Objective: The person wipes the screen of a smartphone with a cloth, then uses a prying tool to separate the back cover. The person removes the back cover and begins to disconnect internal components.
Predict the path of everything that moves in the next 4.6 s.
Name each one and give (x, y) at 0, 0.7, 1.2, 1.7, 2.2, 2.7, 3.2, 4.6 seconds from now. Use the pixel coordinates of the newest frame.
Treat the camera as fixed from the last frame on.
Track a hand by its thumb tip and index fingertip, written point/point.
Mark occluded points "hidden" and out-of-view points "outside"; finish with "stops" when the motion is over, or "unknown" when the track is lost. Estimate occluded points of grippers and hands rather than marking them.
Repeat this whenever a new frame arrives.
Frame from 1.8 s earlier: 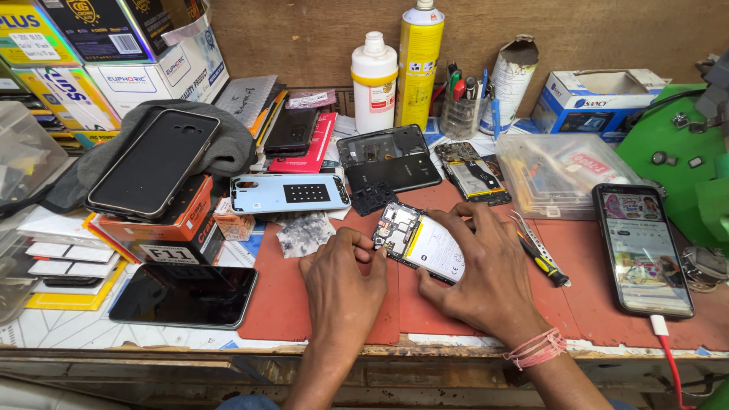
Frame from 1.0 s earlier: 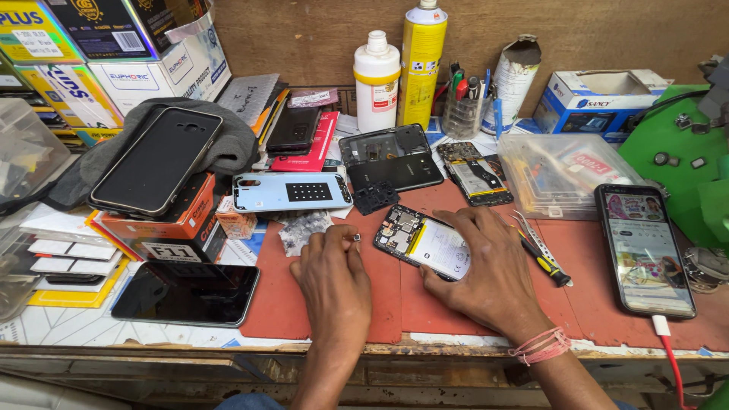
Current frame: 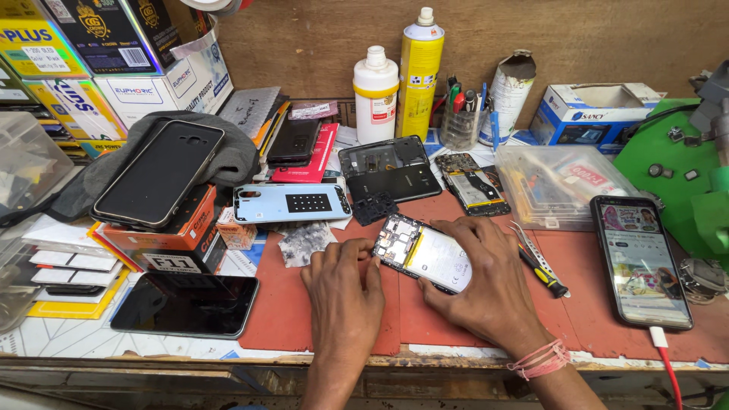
left hand: (372, 265)/(366, 250) (378, 249)/(364, 235) (385, 235)/(375, 232) (389, 235)/(377, 235) (387, 236)/(378, 244) (385, 234)/(378, 222) (388, 235)/(380, 235) (378, 233)/(374, 218)

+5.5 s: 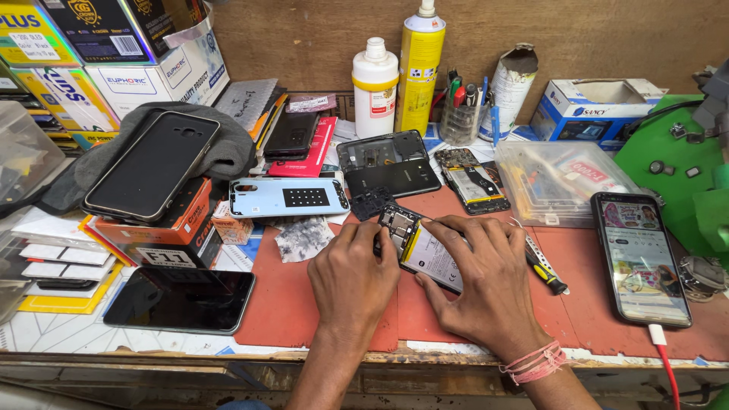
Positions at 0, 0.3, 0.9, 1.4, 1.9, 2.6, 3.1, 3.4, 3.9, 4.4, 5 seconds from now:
small camera module with connector: hidden hidden hidden (379, 231) (380, 232) (377, 236) (375, 239) (374, 239) (354, 232) (334, 225) (346, 246)
left hand: (381, 232)/(376, 224) (382, 231)/(377, 229) (390, 237)/(373, 238) (374, 237)/(376, 211) (378, 243)/(377, 219) (376, 242)/(378, 220) (378, 244)/(377, 229) (374, 245)/(378, 229) (373, 233)/(370, 229) (342, 221)/(342, 223) (327, 228)/(339, 215)

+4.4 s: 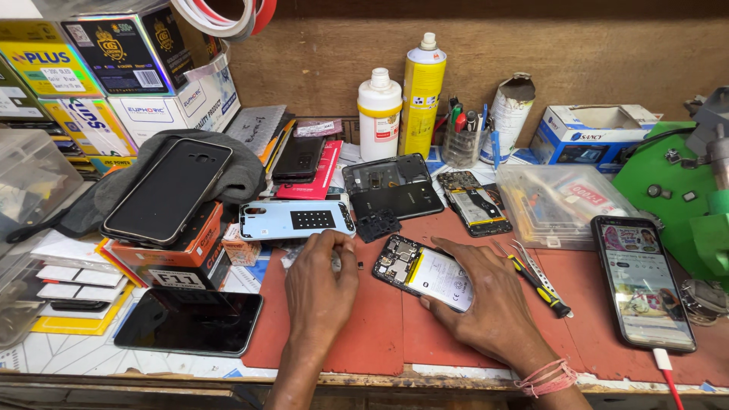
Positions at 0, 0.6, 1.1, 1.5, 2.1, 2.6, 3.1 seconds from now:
small camera module with connector: (341, 249) (352, 269) stops
left hand: (348, 245)/(348, 246) (334, 251)/(345, 239) (352, 256)/(350, 246) (345, 260)/(346, 243) (342, 251)/(338, 246) (344, 259)/(345, 260) (374, 260)/(374, 234)

